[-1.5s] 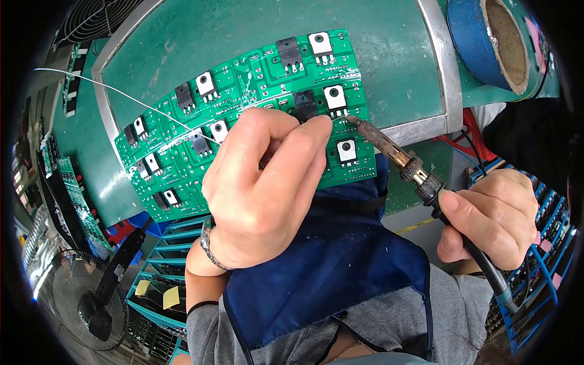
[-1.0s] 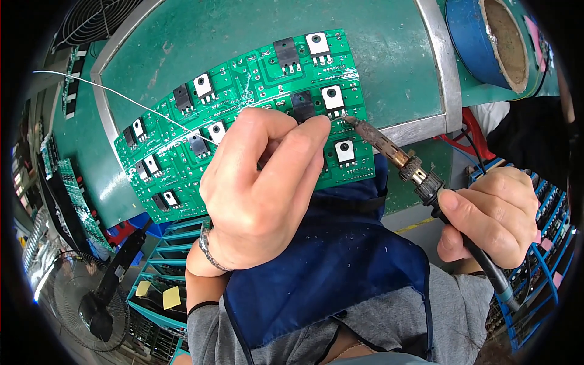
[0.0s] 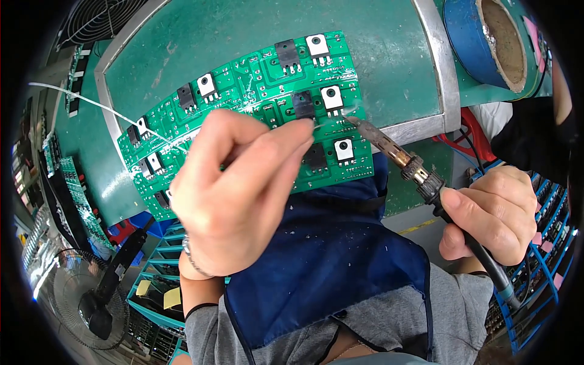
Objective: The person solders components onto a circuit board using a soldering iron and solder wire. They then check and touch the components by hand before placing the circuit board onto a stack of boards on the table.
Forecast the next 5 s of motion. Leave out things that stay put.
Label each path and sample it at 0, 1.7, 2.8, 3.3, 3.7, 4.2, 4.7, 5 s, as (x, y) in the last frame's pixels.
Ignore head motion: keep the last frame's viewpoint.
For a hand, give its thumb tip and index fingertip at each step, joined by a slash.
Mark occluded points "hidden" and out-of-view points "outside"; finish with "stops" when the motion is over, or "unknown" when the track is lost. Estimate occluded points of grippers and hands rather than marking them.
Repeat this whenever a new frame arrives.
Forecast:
soldering iron: (433, 192) (401, 127) (411, 120) (404, 122) (415, 121) (409, 122) (418, 129) (438, 124)
solder wire: (128, 120) (121, 85) (122, 88) (126, 85) (128, 83) (132, 80) (127, 80) (129, 73)
left hand: (288, 145)/(299, 125) (254, 101)/(262, 81) (256, 96)/(264, 76) (263, 100)/(270, 81) (266, 97)/(275, 74) (274, 95)/(281, 75) (264, 94)/(274, 73) (260, 97)/(275, 73)
right hand: (436, 236)/(451, 199) (422, 169)/(423, 126) (441, 165)/(440, 118) (434, 171)/(436, 120) (442, 170)/(443, 120) (424, 183)/(433, 127) (441, 186)/(443, 130) (459, 182)/(463, 126)

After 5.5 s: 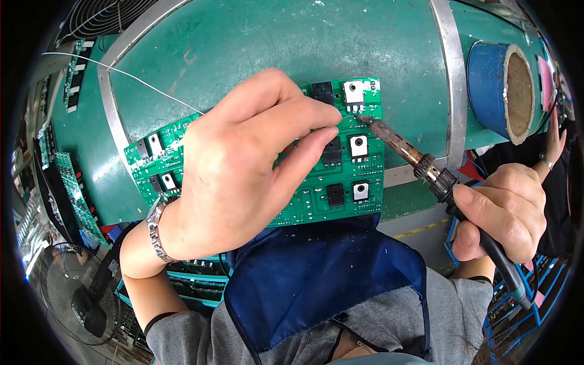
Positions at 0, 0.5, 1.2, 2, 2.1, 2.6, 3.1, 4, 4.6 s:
soldering iron: (445, 186) (442, 182) (441, 180) (447, 185) (446, 183) (445, 180) (443, 180) (520, 164) (428, 151)
solder wire: (155, 89) (163, 84) (169, 76) (164, 83) (164, 82) (169, 78) (171, 75) (85, 210) (94, 139)
left hand: (314, 132)/(331, 114) (321, 129)/(337, 114) (329, 126)/(343, 110) (324, 126)/(341, 108) (325, 126)/(342, 109) (327, 124)/(344, 108) (330, 123)/(343, 107) (121, 174)/(116, 166) (134, 172)/(132, 149)
right hand: (455, 240)/(464, 191) (450, 232)/(461, 189) (448, 228)/(459, 191) (454, 231)/(466, 191) (453, 226)/(465, 189) (451, 225)/(463, 189) (448, 228)/(461, 190) (528, 167)/(530, 157) (399, 150)/(430, 125)

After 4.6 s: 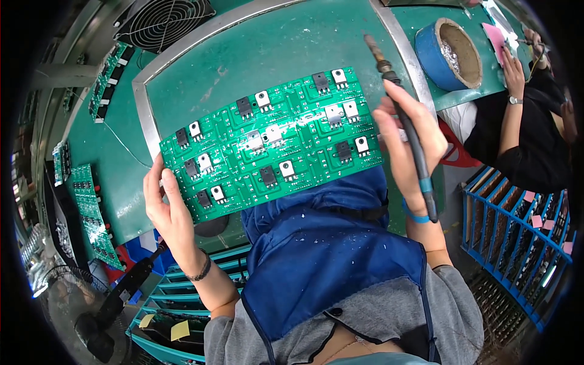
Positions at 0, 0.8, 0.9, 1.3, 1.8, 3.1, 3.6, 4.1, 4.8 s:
green circuit board with black and white transistors: (272, 141) (283, 132) (282, 131) (271, 137) (272, 139) (277, 151) (277, 148) (267, 141) (267, 139)
soldering iron: (400, 105) (414, 70) (412, 68) (475, 66) (465, 4) hidden hidden hidden hidden
left hand: (164, 170)/(161, 154) (164, 207)/(170, 179) (163, 207)/(169, 180) (161, 207)/(167, 178) (166, 212)/(168, 182) (162, 223)/(162, 194) (163, 220)/(164, 193) (161, 212)/(165, 188) (162, 211)/(166, 185)
right hand: (381, 114)/(392, 84) (409, 81)/(411, 53) (406, 79)/(407, 52) (513, 93)/(480, 51) (483, 8)/outside (333, 103)/(326, 84) (372, 89)/(362, 81) (366, 119)/(360, 104) (362, 102)/(353, 94)

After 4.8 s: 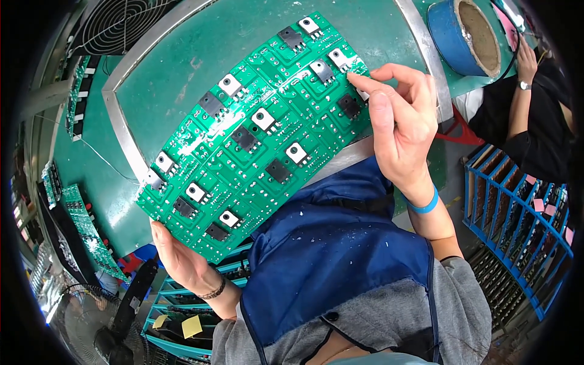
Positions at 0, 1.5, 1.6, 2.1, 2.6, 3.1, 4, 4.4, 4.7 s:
green circuit board with black and white transistors: (260, 130) (246, 124) (244, 126) (252, 125) (259, 129) (254, 127) (265, 124) (260, 129) (260, 130)
left hand: (155, 226)/(155, 196) (158, 213)/(166, 183) (155, 215)/(165, 184) (157, 217)/(162, 189) (152, 219)/(159, 189) (151, 219)/(157, 187) (151, 219)/(159, 190) (152, 213)/(162, 184) (152, 213)/(162, 182)
right hand: (373, 92)/(360, 81) (287, 164)/(292, 149) (292, 168)/(294, 151) (334, 171)/(335, 160) (381, 146)/(372, 130) (387, 150)/(370, 131) (346, 192)/(339, 165) (318, 209)/(311, 182) (316, 211)/(305, 182)

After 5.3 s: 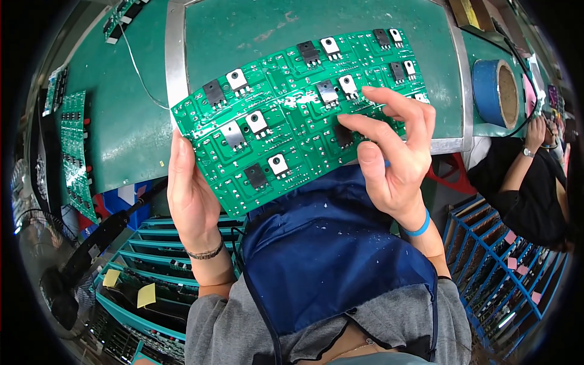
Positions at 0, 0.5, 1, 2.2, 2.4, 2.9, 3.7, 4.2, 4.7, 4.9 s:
green circuit board with black and white transistors: (310, 105) (305, 112) (300, 112) (300, 115) stops
left hand: (178, 144)/(194, 112) (189, 140)/(203, 108) (188, 135)/(204, 103) stops
right hand: (347, 145)/(348, 117) (331, 117)/(329, 83) (268, 148)/(257, 104) (334, 167)/(341, 156) (316, 178)/(322, 164) (285, 162)/(270, 148) (283, 159)/(271, 152) (278, 163)/(270, 157) (286, 154)/(274, 150) (293, 152)/(278, 148)

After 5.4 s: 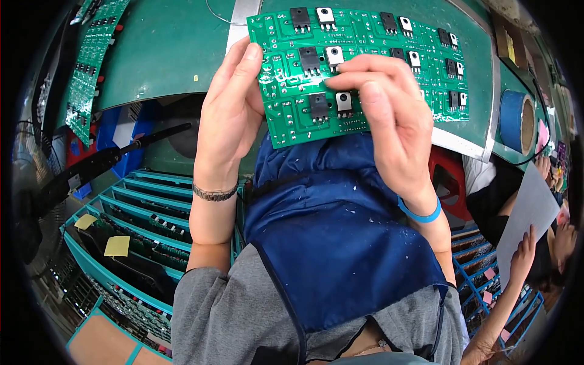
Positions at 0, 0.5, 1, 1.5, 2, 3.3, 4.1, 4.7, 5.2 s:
green circuit board with black and white transistors: (367, 71) (365, 70) (366, 71) (368, 74) (349, 60) (366, 71) (366, 72) (364, 71) (362, 76)
left hand: (249, 45)/(274, 32) (250, 44)/(275, 29) (247, 44)/(275, 31) (241, 52)/(260, 34) (223, 53)/(250, 37) (247, 46)/(272, 31) (247, 47)/(271, 31) (246, 47)/(272, 30) (214, 78)/(220, 44)
right hand: (366, 90)/(343, 91) (344, 146)/(338, 133) (353, 149)/(343, 143) (349, 162)/(336, 138) (325, 159)/(332, 135) (354, 163)/(351, 139) (358, 154)/(355, 128) (445, 122)/(442, 112) (464, 96)/(469, 79)

